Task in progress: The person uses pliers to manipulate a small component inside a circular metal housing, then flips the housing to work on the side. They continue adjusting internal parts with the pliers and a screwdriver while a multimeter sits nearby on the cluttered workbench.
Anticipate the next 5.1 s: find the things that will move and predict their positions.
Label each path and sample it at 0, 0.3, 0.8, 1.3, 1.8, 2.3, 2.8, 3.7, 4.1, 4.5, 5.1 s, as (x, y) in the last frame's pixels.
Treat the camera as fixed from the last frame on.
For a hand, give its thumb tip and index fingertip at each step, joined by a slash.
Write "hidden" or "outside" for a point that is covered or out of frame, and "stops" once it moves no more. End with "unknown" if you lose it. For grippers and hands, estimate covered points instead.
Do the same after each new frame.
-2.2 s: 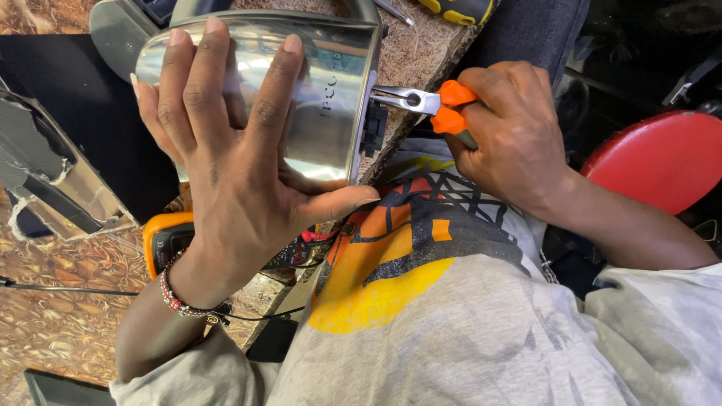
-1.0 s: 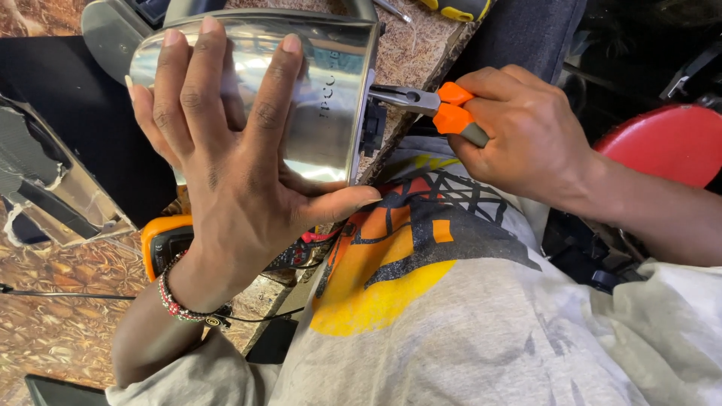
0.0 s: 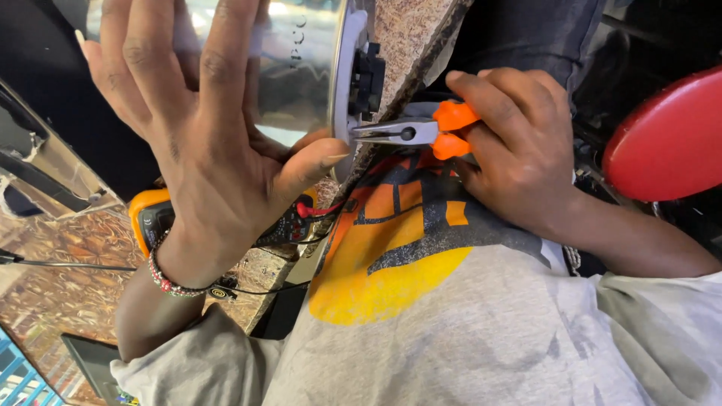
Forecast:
stainless steel kettle body: (243, 56) (244, 64) (246, 67) (249, 61) (239, 65) (242, 68) (243, 71) (241, 70) (244, 70) stops
left hand: (342, 159)/outside (343, 160)/(245, 1) (348, 160)/(247, 1) (352, 165)/(258, 10) (343, 167)/(247, 5) stops
right hand: (456, 120)/(473, 130) (457, 108)/(471, 118) (472, 116)/(475, 131) (438, 166)/(494, 202) (498, 109)/(499, 130) (471, 96)/(472, 121) (457, 147)/(469, 144) (466, 77)/(478, 113) (468, 76)/(471, 106) (447, 143)/(463, 140) (483, 87)/(486, 115)

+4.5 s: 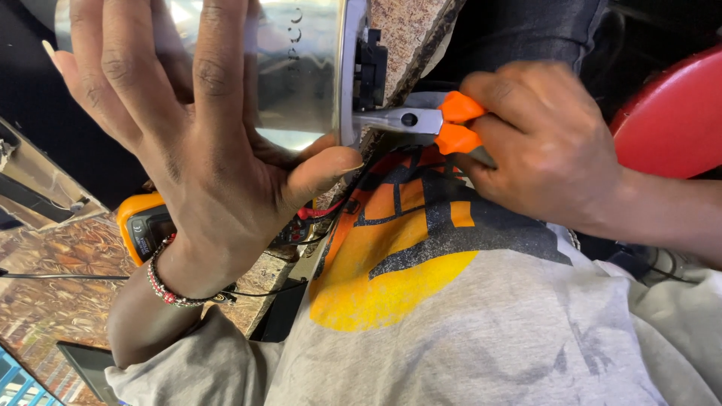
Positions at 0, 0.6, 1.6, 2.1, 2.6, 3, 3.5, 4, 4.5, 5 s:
stainless steel kettle body: (230, 59) (232, 59) (231, 57) (237, 57) (234, 67) (234, 68) (234, 69) (237, 69) stops
orange-handled needle-nose pliers: (449, 122) (459, 115) (451, 125) (453, 135) (455, 120) (452, 115) (449, 120) (452, 117) (451, 126) (451, 141)
left hand: (350, 168)/outside (350, 172)/outside (352, 170)/outside (350, 174)/outside (338, 180)/outside (341, 182)/outside (338, 182)/outside (342, 179)/outside (340, 177)/outside (349, 177)/outside
right hand: (457, 133)/(474, 129) (498, 69)/(499, 101) (463, 134)/(488, 132) (448, 160)/(500, 212) (482, 64)/(504, 112) (512, 71)/(482, 73) (513, 90)/(474, 61) (515, 83)/(481, 80) (482, 106)/(493, 127) (452, 172)/(502, 206)

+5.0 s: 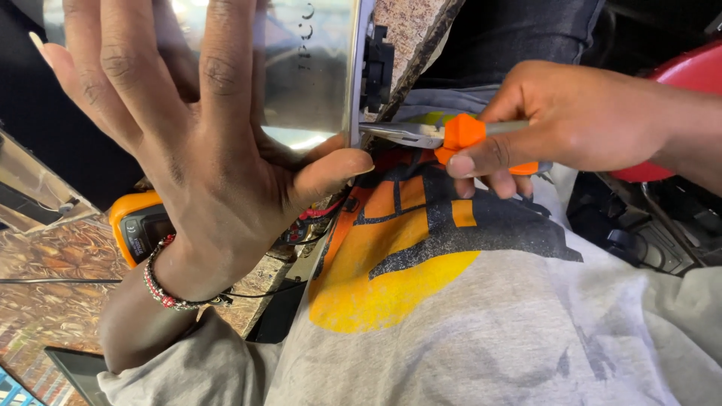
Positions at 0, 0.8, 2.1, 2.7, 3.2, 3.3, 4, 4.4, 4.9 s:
stainless steel kettle body: (235, 59) (363, 47) outside outside outside outside outside outside (205, 5)
orange-handled needle-nose pliers: (453, 138) (450, 60) (353, 191) (338, 178) (406, 234) (431, 273) (410, 391) (433, 139) (308, 116)
left hand: (358, 173)/outside (150, 270)/(48, 211) (174, 345)/(178, 352) (187, 304)/(196, 323) outside outside outside/(282, 404) (313, 331)/(93, 303) (163, 261)/outside
right hand: (454, 169)/(504, 203) (433, 88)/(443, 116) (321, 185)/(333, 161) (314, 176)/(347, 174) (354, 254)/(390, 195) (379, 276)/(389, 245) (344, 346)/(347, 335) (365, 203)/(404, 182) (294, 187)/(328, 151)

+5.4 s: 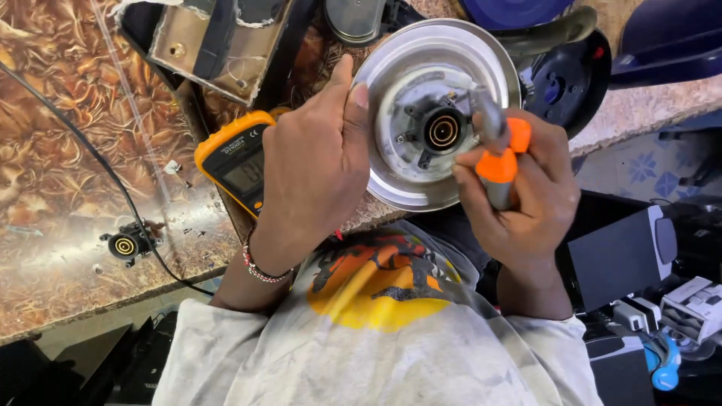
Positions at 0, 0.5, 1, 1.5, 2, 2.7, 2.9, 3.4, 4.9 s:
orange-handled needle-nose pliers: (502, 147) (508, 110) (479, 94) (476, 98) (523, 92) (382, 137) (390, 139) (397, 158) (414, 157)
left hand: (363, 93)/(352, 57) (349, 86)/(346, 48) (347, 86)/(341, 47) (352, 76)/(348, 41) (363, 67)/(353, 9) (378, 80)/(391, 141) (388, 79)/(394, 142) (403, 100)/(409, 148) (422, 104)/(416, 150)
right hand: (465, 158)/(470, 151) (474, 116)/(493, 130) (464, 104)/(485, 120) (469, 110)/(484, 112) (498, 120)/(511, 118) (478, 203)/(463, 175) (480, 110)/(496, 101) (486, 86)/(498, 89) (489, 139)/(501, 95)

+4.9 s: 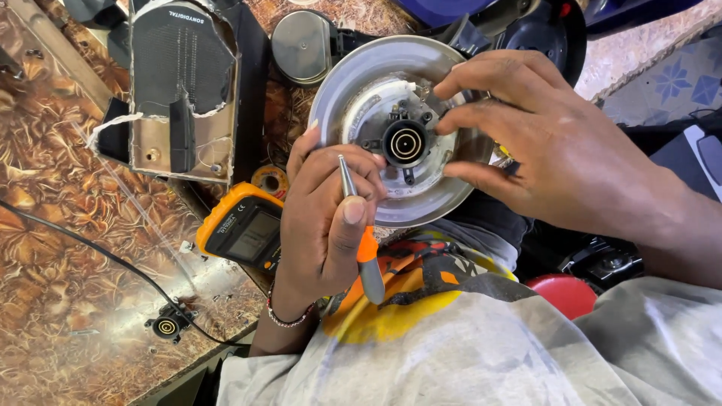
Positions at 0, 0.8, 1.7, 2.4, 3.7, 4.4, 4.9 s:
stainless steel kettle body: (402, 131) (388, 136) (398, 136) (400, 133) (400, 131) stops
orange-handled needle-nose pliers: (363, 237) (369, 240) (380, 251) (384, 245) stops
left hand: (348, 200)/(370, 217) (328, 204)/(374, 221) (343, 221)/(384, 232) (350, 217)/(387, 226) stops
right hand: (445, 177)/(445, 130) (442, 199)/(459, 175) (448, 119)/(459, 117) (445, 125)/(406, 65) (446, 125)/(410, 66) stops

